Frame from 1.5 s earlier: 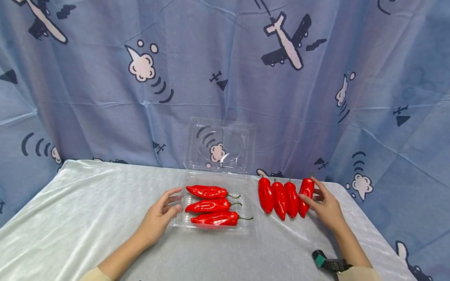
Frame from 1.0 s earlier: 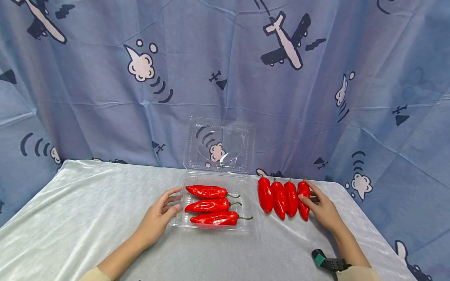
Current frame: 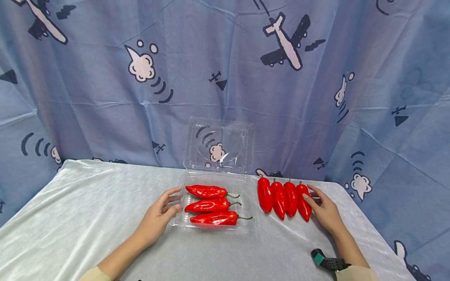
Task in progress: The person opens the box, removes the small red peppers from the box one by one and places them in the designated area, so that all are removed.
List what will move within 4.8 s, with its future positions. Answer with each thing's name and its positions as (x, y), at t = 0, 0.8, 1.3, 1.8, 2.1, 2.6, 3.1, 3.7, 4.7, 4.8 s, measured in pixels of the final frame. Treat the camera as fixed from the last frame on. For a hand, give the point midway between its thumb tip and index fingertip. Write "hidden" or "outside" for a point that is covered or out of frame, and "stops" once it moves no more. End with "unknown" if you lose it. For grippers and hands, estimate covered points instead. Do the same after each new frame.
right hand: (312, 190) (317, 180) (311, 170) (289, 173) (272, 181) (247, 197) (234, 211) (234, 216) (237, 214) (238, 212)

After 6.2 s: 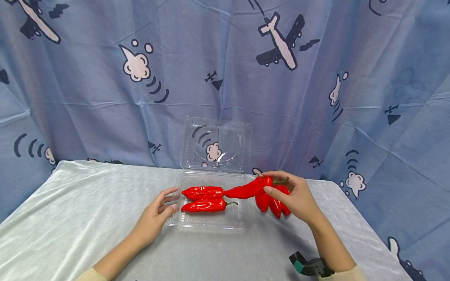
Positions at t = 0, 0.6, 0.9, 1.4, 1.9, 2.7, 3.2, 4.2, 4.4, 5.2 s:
red pepper: (250, 190) (272, 187) (283, 180) (299, 175) (313, 172) (323, 176) (323, 183) (319, 187) (320, 187) (316, 184)
right hand: (272, 182) (288, 173) (298, 169) (318, 163) (330, 162) (334, 167) (331, 173) (327, 174) (328, 174) (323, 178)

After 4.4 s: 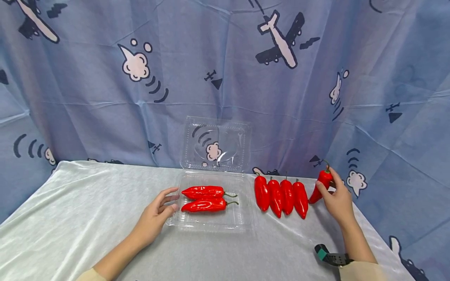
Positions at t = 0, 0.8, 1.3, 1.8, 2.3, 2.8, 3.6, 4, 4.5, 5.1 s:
red pepper: (321, 186) (316, 183) (321, 184) (318, 194) (315, 197) stops
right hand: (329, 174) (323, 177) (329, 179) (327, 189) (321, 191) (320, 191) (321, 188) (324, 186) (323, 179) (317, 167)

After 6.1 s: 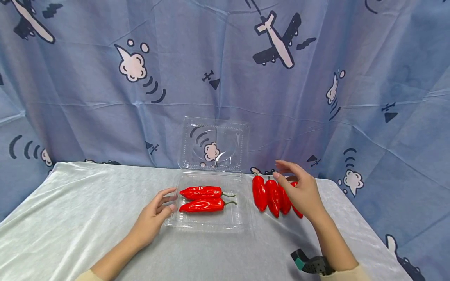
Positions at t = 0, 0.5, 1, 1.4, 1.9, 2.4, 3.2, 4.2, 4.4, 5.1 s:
right hand: (282, 169) (257, 179) (236, 193) (226, 197) (221, 199) (220, 204) (223, 207) (223, 205) (223, 204) (223, 200)

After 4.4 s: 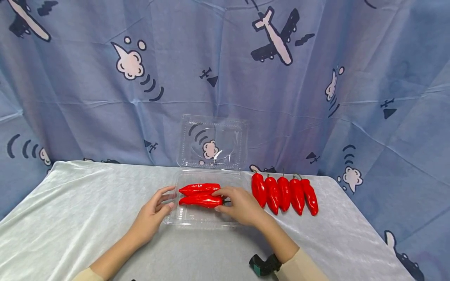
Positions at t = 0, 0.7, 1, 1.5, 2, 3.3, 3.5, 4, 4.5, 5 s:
red pepper: (202, 201) (203, 199) (207, 198) (212, 192) (221, 186) (257, 172) (269, 168) (292, 166) (306, 168) (312, 171)
right hand: (222, 202) (222, 198) (224, 195) (230, 188) (238, 182) (275, 162) (286, 158) (307, 153) (318, 155) (320, 159)

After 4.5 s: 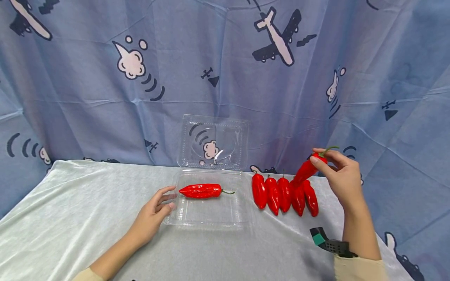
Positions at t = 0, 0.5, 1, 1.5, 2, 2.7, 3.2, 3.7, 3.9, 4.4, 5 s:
red pepper: (307, 169) (313, 172) (319, 175) (323, 179) (324, 182) (325, 186) (327, 193) (326, 194) (327, 194) (323, 198) (322, 198)
right hand: (319, 156) (321, 160) (328, 163) (332, 165) (332, 168) (332, 171) (330, 175) (330, 178) (331, 178) (327, 181) (324, 182)

